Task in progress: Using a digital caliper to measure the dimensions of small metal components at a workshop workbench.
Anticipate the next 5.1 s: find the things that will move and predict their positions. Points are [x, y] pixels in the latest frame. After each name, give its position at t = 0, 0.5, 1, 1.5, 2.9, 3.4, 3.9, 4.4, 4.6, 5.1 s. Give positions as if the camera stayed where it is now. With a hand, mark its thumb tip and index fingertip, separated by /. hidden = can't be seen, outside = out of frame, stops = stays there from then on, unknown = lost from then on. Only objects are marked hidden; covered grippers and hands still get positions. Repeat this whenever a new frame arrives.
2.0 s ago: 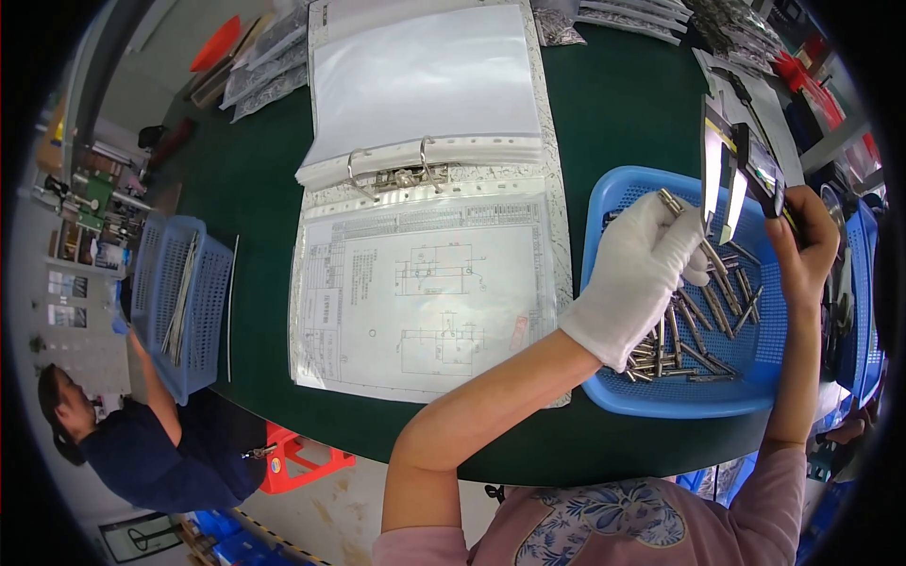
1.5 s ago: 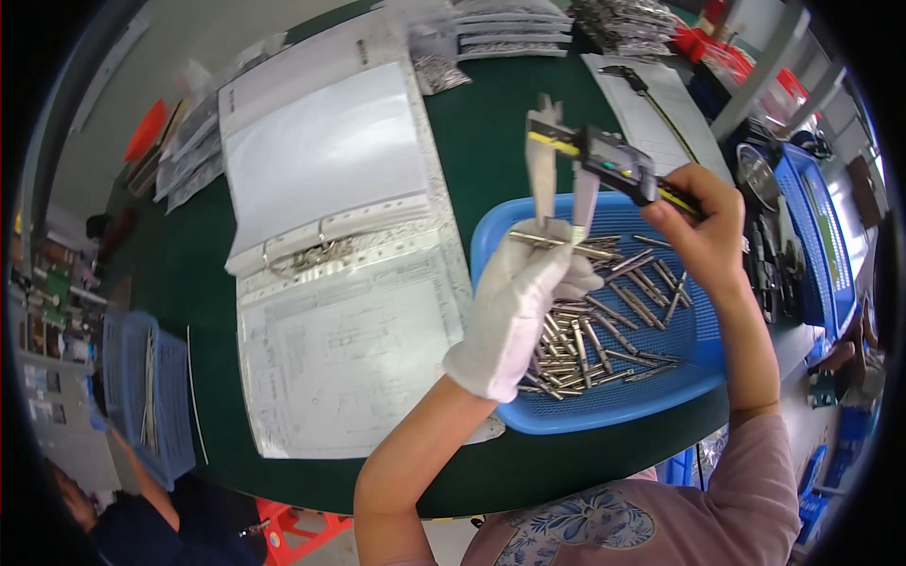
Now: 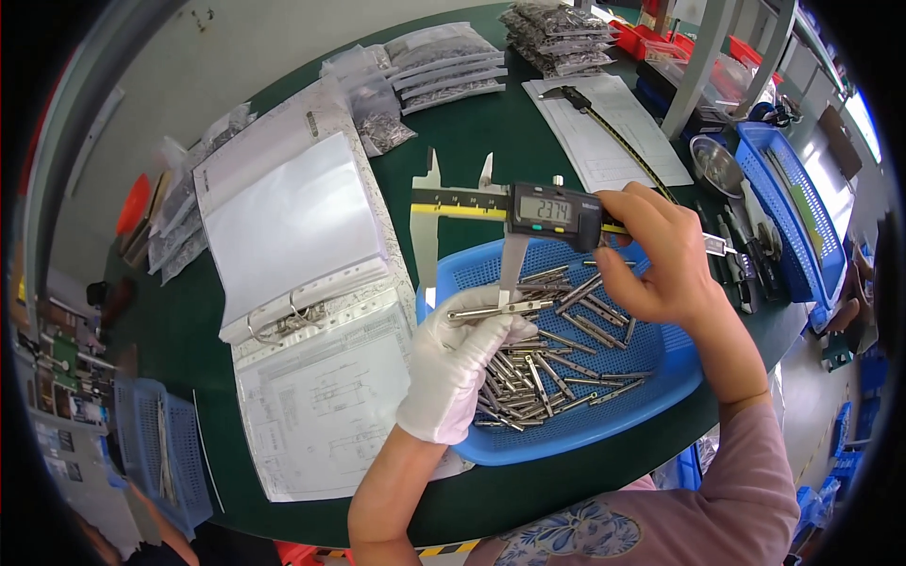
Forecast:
digital caliper with black and yellow scale: [545, 212] [549, 239] [551, 250] [555, 252] [578, 221] [578, 224] [602, 208] [599, 214] stops
small cylindrical metal shaft: [500, 311] [508, 321] [515, 330] [517, 333] [526, 300] [526, 297] [543, 296] [544, 307] stops
left hand: [502, 317]/[507, 296] [518, 326]/[516, 306] [526, 336]/[524, 313] [530, 353]/[532, 314] [501, 298]/[516, 282] [503, 302]/[515, 285] [540, 306]/[547, 279] [557, 319]/[558, 299] stops
right hand: [595, 257]/[601, 205] [605, 267]/[605, 217] [604, 276]/[609, 230] [604, 276]/[625, 239] [611, 253]/[627, 219] [616, 253]/[635, 219] [627, 238]/[638, 210] [621, 248]/[635, 217] stops

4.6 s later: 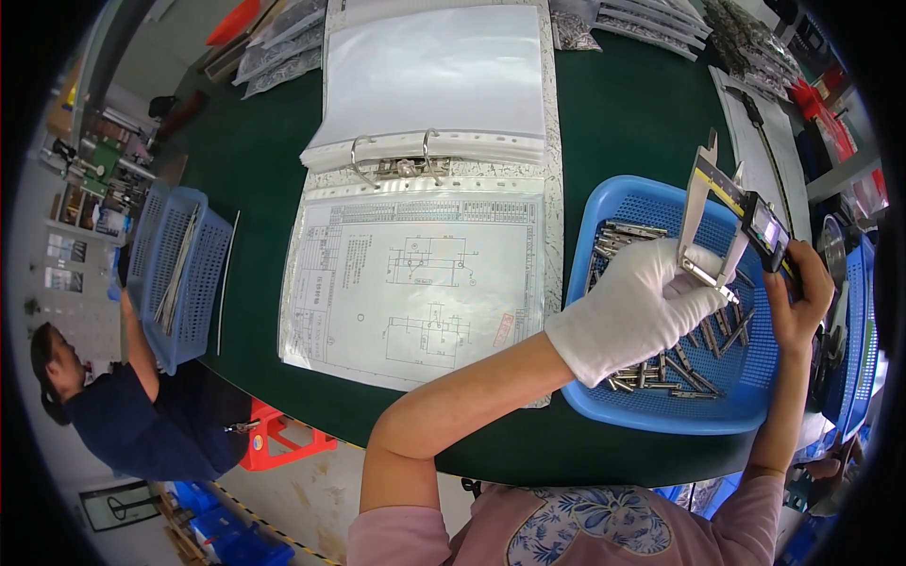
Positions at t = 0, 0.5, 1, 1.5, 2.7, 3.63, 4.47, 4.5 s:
digital caliper with black and yellow scale: [763, 228] [761, 228] [763, 229] [730, 227] [723, 227] [730, 225] stops
small cylindrical metal shaft: [711, 280] [707, 280] [710, 283] [678, 282] [673, 286] [677, 273] [682, 265] [682, 265]
left hand: [723, 300]/[728, 279] [720, 302]/[726, 281] [724, 304]/[728, 287] [699, 303]/[701, 283] [691, 308]/[694, 285] [667, 267]/[670, 239] [664, 249]/[671, 241] [663, 248]/[671, 239]
right hand: [766, 270]/[785, 250] [768, 268]/[785, 245] [769, 271]/[785, 248] [752, 277]/[771, 244] [746, 280]/[768, 250] [753, 277]/[779, 261] stops

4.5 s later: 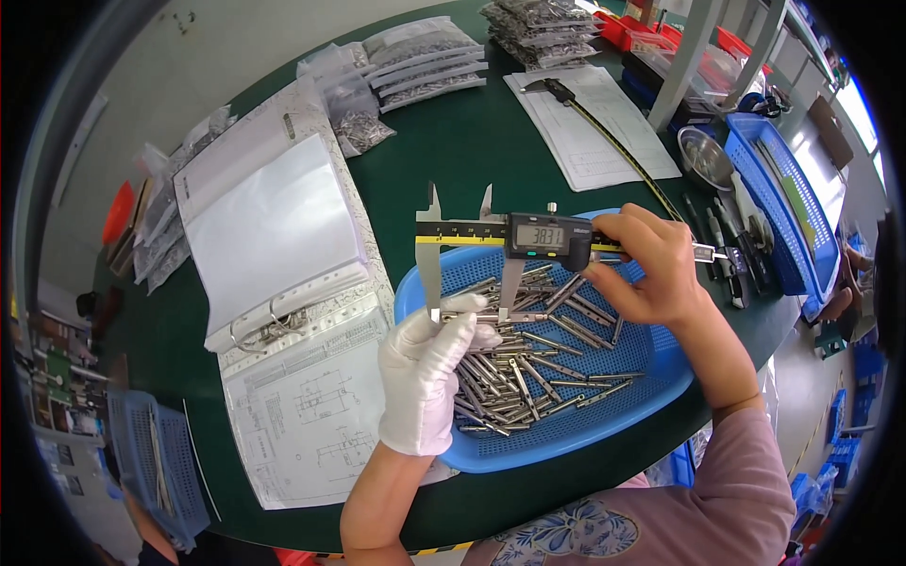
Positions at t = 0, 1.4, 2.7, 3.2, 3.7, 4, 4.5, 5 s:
digital caliper with black and yellow scale: [539, 238] [535, 243] [534, 249] [530, 249] [533, 250] [573, 227] [574, 225] [579, 220]
small cylindrical metal shaft: [493, 317] [493, 320] [494, 323] [492, 324] [494, 325] [513, 315] stops
left hand: [462, 316]/[473, 300] [464, 323]/[474, 299] [483, 331]/[489, 304] [480, 333]/[487, 305] [484, 331]/[493, 305] [510, 315]/[523, 297] stops
right hand: [590, 267]/[601, 228] [586, 275]/[608, 240] [585, 276]/[607, 243] [580, 278]/[603, 243] [583, 279]/[606, 245] [607, 261]/[622, 228] [601, 259]/[618, 228] [605, 254]/[618, 225]

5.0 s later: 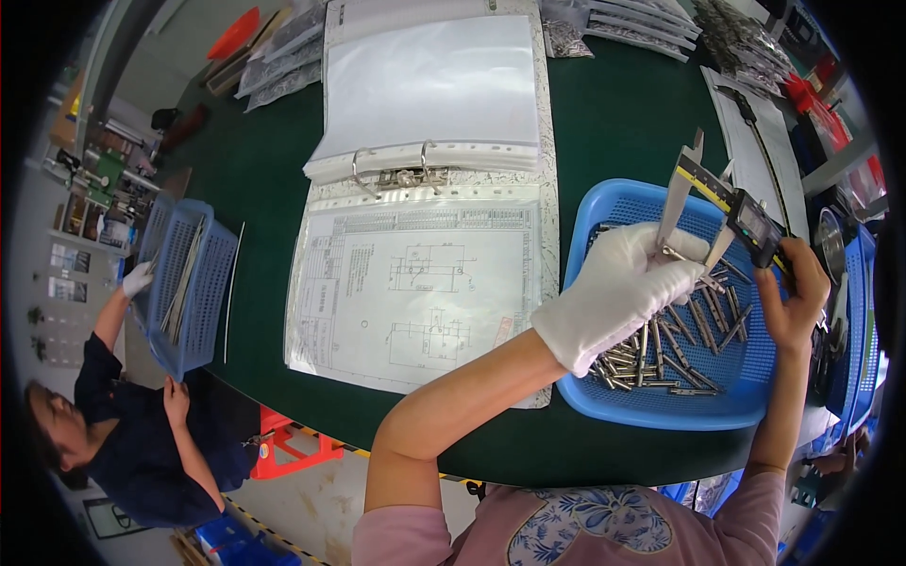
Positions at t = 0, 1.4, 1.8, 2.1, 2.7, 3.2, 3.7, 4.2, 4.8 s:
digital caliper with black and yellow scale: [752, 225] [752, 224] [754, 224] [754, 225] [754, 225] [753, 222] [745, 211] [728, 212] [729, 217]
small cylindrical metal shaft: [694, 269] [696, 269] [696, 268] [696, 269] [696, 270] [696, 261] [681, 254] [671, 260] [665, 262]
left hand: [697, 268]/[703, 260] [699, 268]/[704, 261] [695, 269]/[704, 263] [696, 266]/[706, 263] [695, 267]/[706, 263] [692, 257]/[702, 257] [663, 241]/[677, 238] [656, 242]/[664, 240] [657, 257]/[662, 244]

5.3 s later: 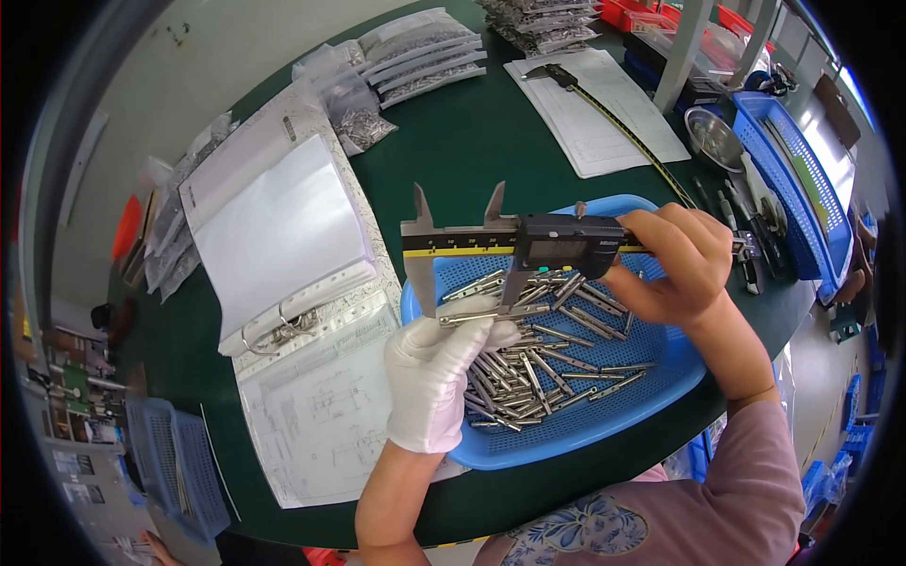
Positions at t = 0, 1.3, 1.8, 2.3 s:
digital caliper with black and yellow scale: [556, 242] [542, 230] [595, 188] [628, 164]
small cylindrical metal shaft: [494, 314] [492, 311] [513, 298] [525, 295]
left hand: [478, 320]/[487, 299] [463, 322]/[465, 287] [497, 295]/[507, 282] [524, 293]/[531, 289]
right hand: [605, 260]/[630, 225] [591, 258]/[614, 222] [624, 224]/[636, 193] [663, 203]/[663, 170]

